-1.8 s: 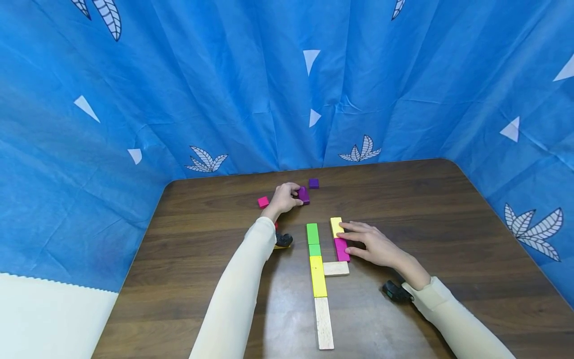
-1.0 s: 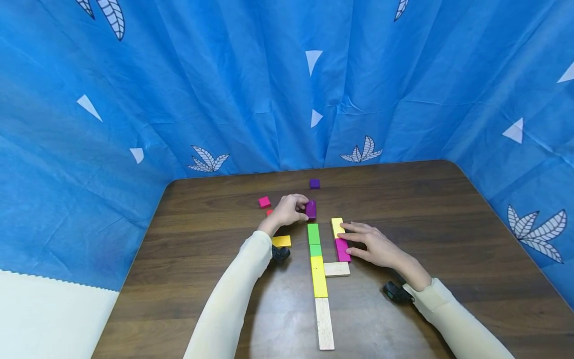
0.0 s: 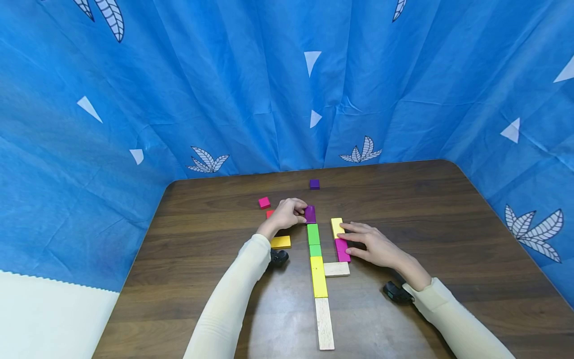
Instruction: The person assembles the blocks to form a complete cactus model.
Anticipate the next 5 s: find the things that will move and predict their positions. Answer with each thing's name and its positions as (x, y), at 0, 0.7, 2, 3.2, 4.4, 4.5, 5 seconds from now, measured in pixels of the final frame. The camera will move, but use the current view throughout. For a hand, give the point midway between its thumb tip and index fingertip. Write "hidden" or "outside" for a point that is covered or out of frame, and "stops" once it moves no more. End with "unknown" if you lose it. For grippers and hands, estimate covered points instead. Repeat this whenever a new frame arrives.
small purple cube: (315, 184) (315, 184) (315, 183) (312, 189) (310, 201) stops
left hand: (307, 214) (308, 213) (314, 183) (309, 188) (306, 201) stops

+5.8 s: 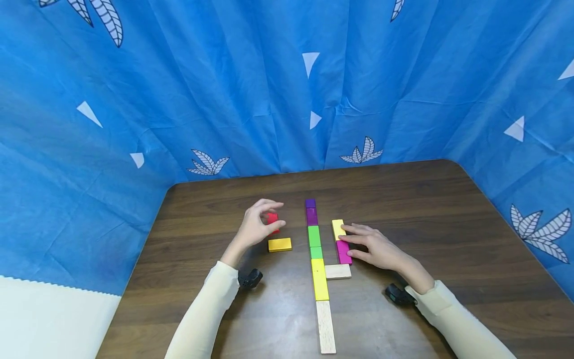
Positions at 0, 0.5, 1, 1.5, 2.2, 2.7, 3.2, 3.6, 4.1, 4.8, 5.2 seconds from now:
golden yellow rectangular block: (280, 244) (280, 244) (279, 244) (285, 244) (295, 243) stops
left hand: (283, 216) (271, 246) (270, 248) (275, 248) (285, 247) (288, 246) (288, 246) (289, 246) (289, 244) (269, 223) (269, 224)

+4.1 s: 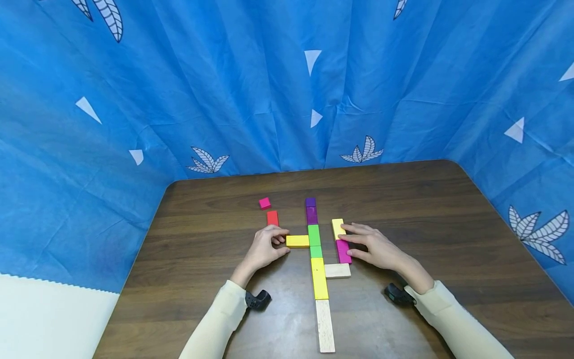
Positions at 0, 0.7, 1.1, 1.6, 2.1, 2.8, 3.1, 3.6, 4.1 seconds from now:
red rectangular block: (273, 219) (273, 219) (273, 221) (280, 221) (285, 223) stops
left hand: (288, 243) (268, 221) (268, 222) (275, 222) (281, 226) (283, 227) (283, 228) (284, 228) (268, 210)

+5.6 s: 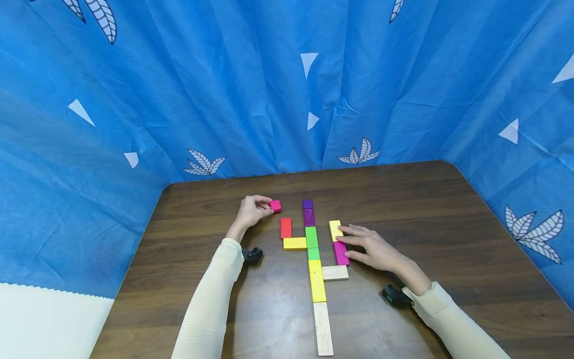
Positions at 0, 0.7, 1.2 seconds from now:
small pink cube: (275, 205) (282, 212) (285, 214)
left hand: (271, 208) (277, 213) (279, 216)

